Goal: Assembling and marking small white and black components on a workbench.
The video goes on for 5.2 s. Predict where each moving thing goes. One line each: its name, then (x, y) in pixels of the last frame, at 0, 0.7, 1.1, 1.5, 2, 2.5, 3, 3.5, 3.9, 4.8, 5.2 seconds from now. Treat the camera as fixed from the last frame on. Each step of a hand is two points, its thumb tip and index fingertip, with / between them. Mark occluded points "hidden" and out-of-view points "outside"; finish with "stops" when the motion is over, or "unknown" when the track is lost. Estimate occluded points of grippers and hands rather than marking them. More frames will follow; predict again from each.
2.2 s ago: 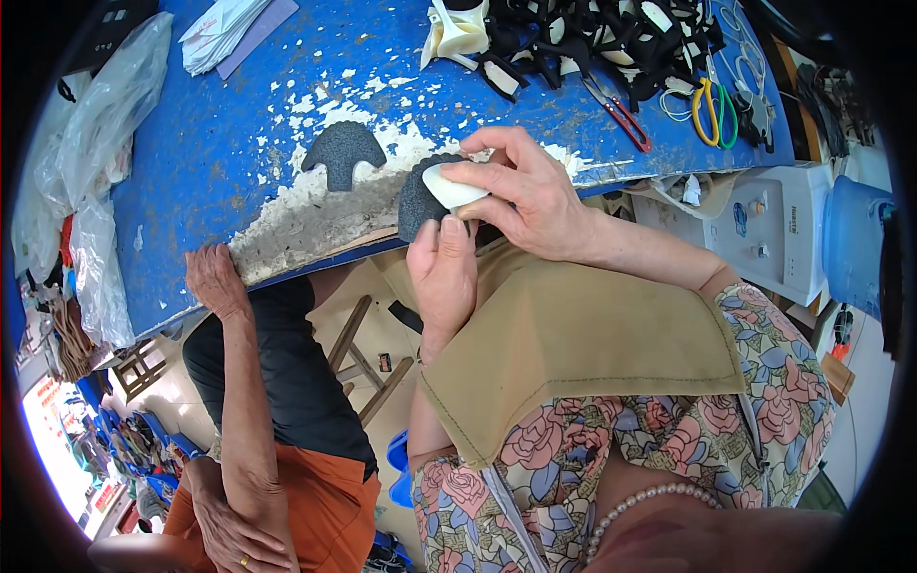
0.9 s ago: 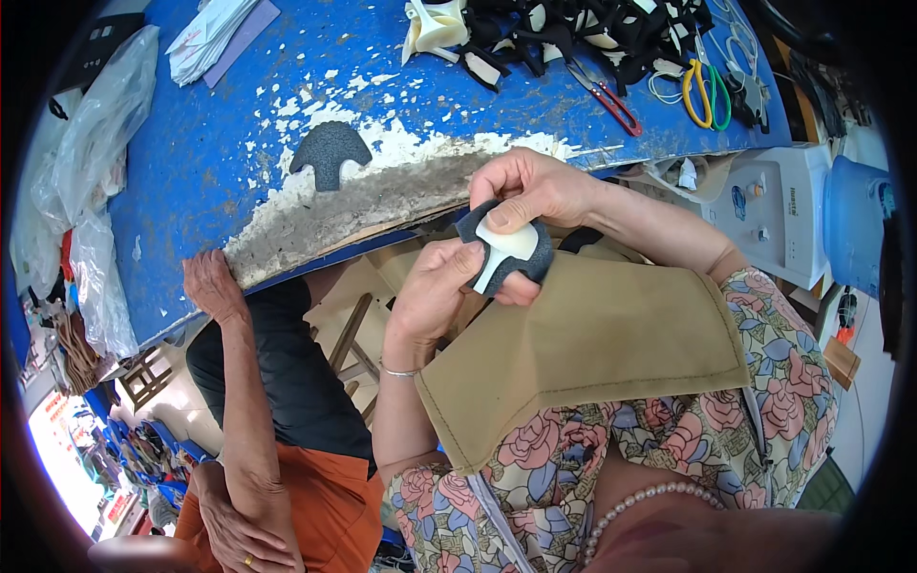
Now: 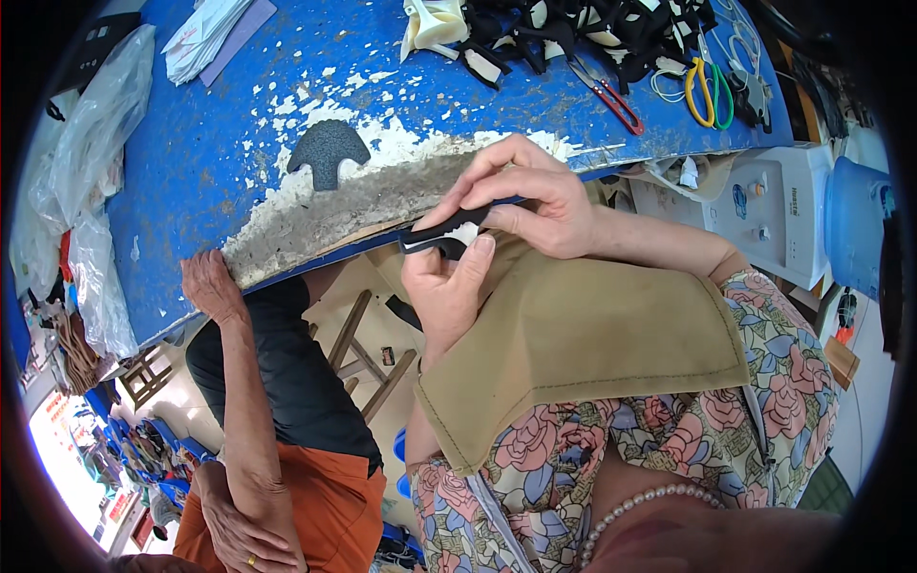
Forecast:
white plastic shoe heel: (458, 232) (483, 251) (446, 235) (461, 218) (450, 208) (456, 224) (455, 230) (459, 235) (458, 207) (471, 228) (515, 242)
black fabric heel cover: (447, 232) (472, 242) (433, 236) (461, 247) (465, 214) (471, 228) (469, 228) (469, 229) (476, 214) (473, 240) (510, 247)
left hand: (486, 239)/(449, 191) (501, 262)/(487, 226) (469, 241)/(447, 201) (423, 236)/(413, 193) (445, 225)/(429, 209) (469, 230)/(437, 190) (466, 229)/(447, 206) (461, 232)/(457, 206) (452, 207)/(450, 185) (483, 220)/(476, 215) (438, 236)/(442, 223)
right hand: (485, 214)/(477, 206) (491, 232)/(450, 213) (483, 210)/(447, 183) (476, 210)/(446, 196) (473, 235)/(431, 166) (475, 227)/(449, 198) (482, 216)/(479, 211) (479, 215)/(480, 213) (479, 210)/(485, 199) (477, 231)/(496, 220) (483, 210)/(481, 207)

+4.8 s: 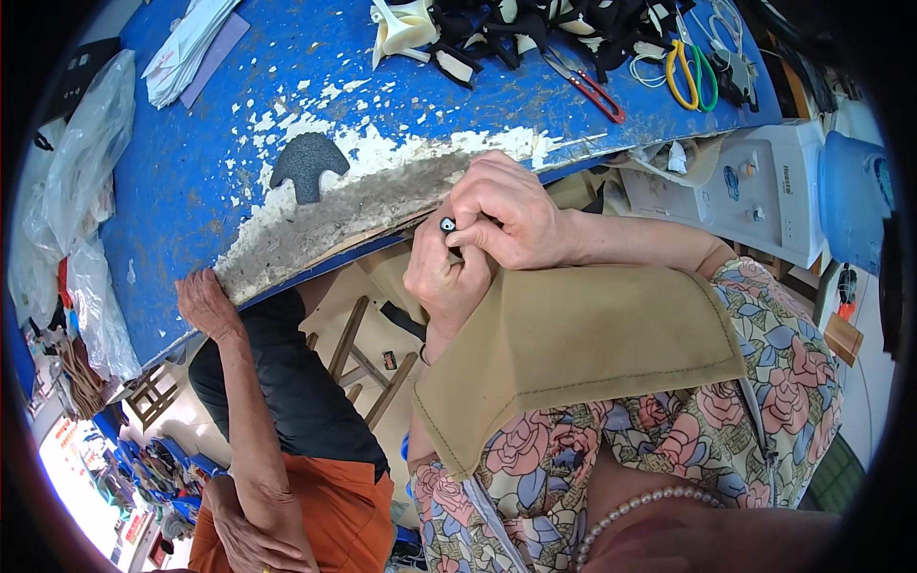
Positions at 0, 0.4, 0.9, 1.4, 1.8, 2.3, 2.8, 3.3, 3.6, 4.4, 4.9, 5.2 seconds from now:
white plastic shoe heel: (450, 232) (495, 243) (478, 256) (449, 253) (453, 251) (460, 269) (468, 271) (462, 261) (459, 244) (450, 252) (455, 234) (430, 214)
black fabric heel cover: (453, 244) (490, 249) (489, 249) (446, 239) (434, 241) (442, 263) (451, 268) (458, 250) (466, 230) (436, 243) (478, 254) (448, 194)
left hand: (463, 223)/(456, 218) (417, 241)/(420, 229) (467, 235)/(477, 216) (427, 239)/(436, 211) (434, 253)/(437, 216) (394, 263)/(414, 238) (418, 263)/(421, 241) (409, 244)/(419, 220) (403, 226)/(417, 206) (433, 249)/(434, 215) (442, 260)/(439, 245) (427, 228)/(421, 213)
right hand: (455, 234)/(473, 223) (460, 213)/(458, 210) (447, 228)/(441, 227) (466, 191)/(437, 181) (467, 260)/(455, 239) (470, 278)/(462, 259) (480, 281)/(471, 261) (486, 242)/(462, 251) (488, 229)/(453, 220) (464, 263)/(448, 246) (467, 235)/(423, 204) (468, 165)/(441, 180)

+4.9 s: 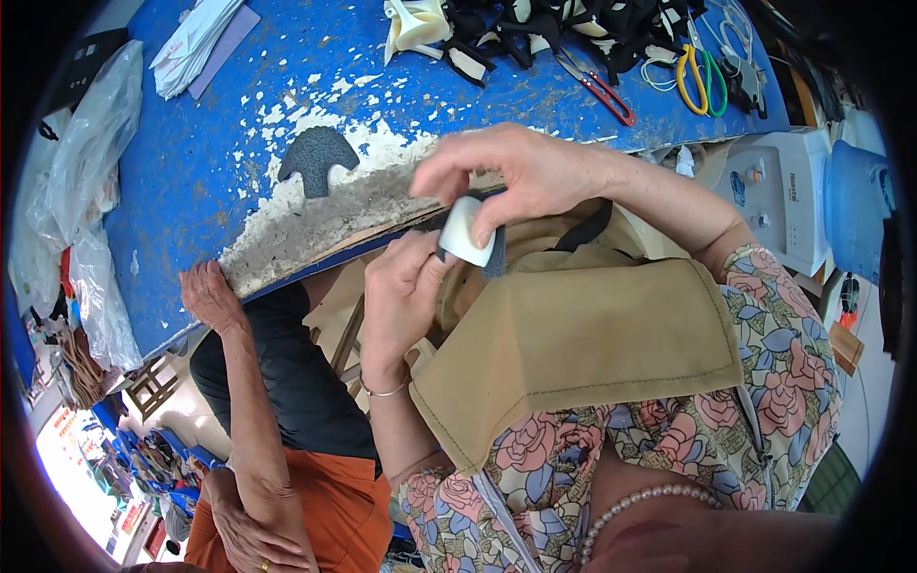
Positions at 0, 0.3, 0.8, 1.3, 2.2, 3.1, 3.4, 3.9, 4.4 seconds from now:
white plastic shoe heel: (464, 232) (439, 212) (441, 195) (434, 166) (507, 270) (445, 227) (440, 226) (414, 216) (445, 211)
black fabric heel cover: (487, 252) (458, 192) (439, 174) (421, 157) (493, 265) (436, 221) (433, 206) (412, 195) (455, 229)
left hand: (451, 257)/(448, 242) (436, 225)/(431, 210) (439, 206)/(424, 188) (430, 194)/(426, 206) (208, 269)/(211, 271) (209, 267)/(213, 273) (209, 268)/(214, 273) (205, 276)/(209, 281) (425, 205)/(420, 181)
right hand: (476, 234)/(433, 202) (478, 164)/(451, 177) (467, 193)/(435, 179) (460, 170)/(439, 141) (457, 238)/(433, 287) (438, 177)/(407, 211) (457, 195)/(416, 203) (446, 228)/(408, 173) (457, 192)/(451, 185)

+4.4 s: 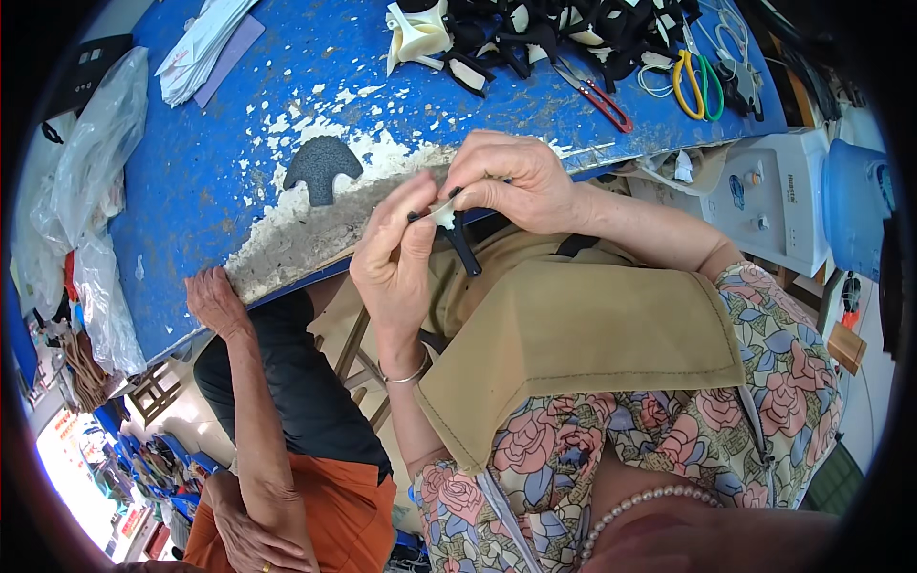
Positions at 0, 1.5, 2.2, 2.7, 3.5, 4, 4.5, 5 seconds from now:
white plastic shoe heel: (446, 218) (456, 194) (438, 198) (445, 195) (439, 198) (460, 205) (448, 203) (462, 213)
black fabric heel cover: (456, 235) (458, 203) (430, 199) (435, 195) (431, 200) (464, 219) (450, 212) (459, 199)
red-handled thread snips: (595, 97) (594, 88) (502, 184) (490, 188) (520, 178) (541, 95) stops
left hand: (427, 212)/(422, 188) (438, 206)/(464, 206) (433, 218)/(443, 221) (447, 212)/(455, 213) (432, 217)/(447, 215) (445, 213)/(478, 215) (448, 220)/(473, 216) (463, 236)/(478, 227)
right hand: (457, 199)/(451, 193) (605, 111)/(606, 87) (520, 189)/(520, 203) (499, 199)/(518, 204) (519, 187)/(529, 180) (487, 204)/(475, 195) (475, 201)/(466, 191) (485, 163)/(456, 150)

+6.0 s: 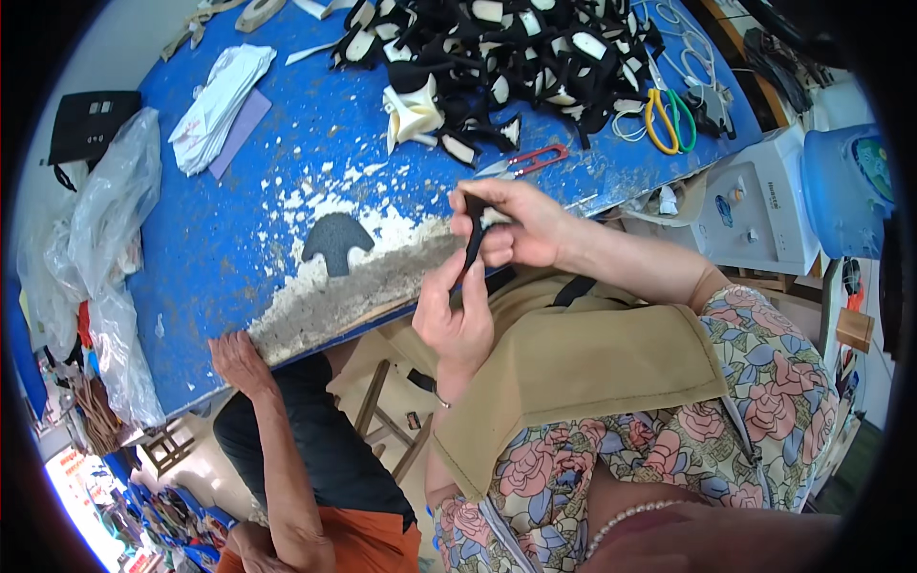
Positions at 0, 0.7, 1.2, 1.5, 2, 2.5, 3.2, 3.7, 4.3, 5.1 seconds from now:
white plastic shoe heel: (480, 222) (404, 77) hidden hidden hidden hidden hidden hidden hidden hidden
black fabric heel cover: (474, 225) (401, 78) hidden hidden hidden hidden hidden hidden hidden hidden
black fabric heel cover: (337, 239) (337, 239) (351, 238) (421, 308) (448, 297) (427, 322) (420, 291) (431, 289) stops
white plastic shoe heel: (415, 113) (415, 113) (415, 113) (415, 113) (420, 113) (379, 121) (481, 271) (476, 262) (456, 282) (454, 289)
left hand: (469, 268)/(461, 256) (377, 301)/(366, 287) (371, 320)/(364, 305) (405, 302)/(334, 269) (424, 287)/(440, 250) (398, 318)/(411, 283) (396, 299)/(400, 258) (401, 300)/(405, 255) (408, 302)/(411, 254) (409, 307)/(414, 255)
right hand: (467, 185)/(466, 209) (460, 49)/(451, 42) (360, 222)/(361, 203) (428, 290)/(418, 277) (438, 147)/(426, 125) (374, 128)/(379, 111) (513, 272)/(449, 239) (487, 263)/(469, 241) (468, 280)/(454, 271) (464, 294)/(457, 281)

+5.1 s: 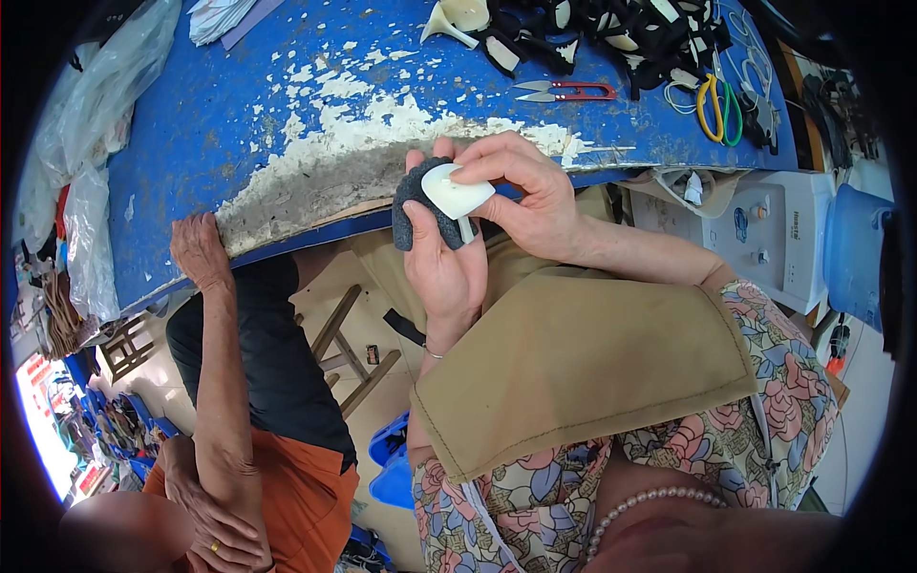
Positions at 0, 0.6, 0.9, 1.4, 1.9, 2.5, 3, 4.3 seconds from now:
black fabric heel cover: (424, 202) (415, 205) (420, 201) (453, 238) (522, 247) (532, 270) (524, 279) (468, 252)
white plastic shoe heel: (457, 193) (447, 202) (447, 191) (487, 242) (514, 236) (514, 250) (515, 255) (444, 245)
left hand: (399, 204)/(418, 152) (401, 208)/(418, 155) (436, 220)/(454, 185) (480, 258)/(495, 250) (504, 252)/(490, 237) (494, 240)/(525, 258) (483, 285)/(500, 313) (458, 259)/(431, 240)
right hand: (467, 204)/(462, 183) (464, 208)/(454, 190) (467, 201)/(457, 180) (495, 237)/(472, 205) (504, 230)/(493, 226) (508, 230)/(489, 229) (508, 230)/(486, 238) (469, 247)/(446, 226)

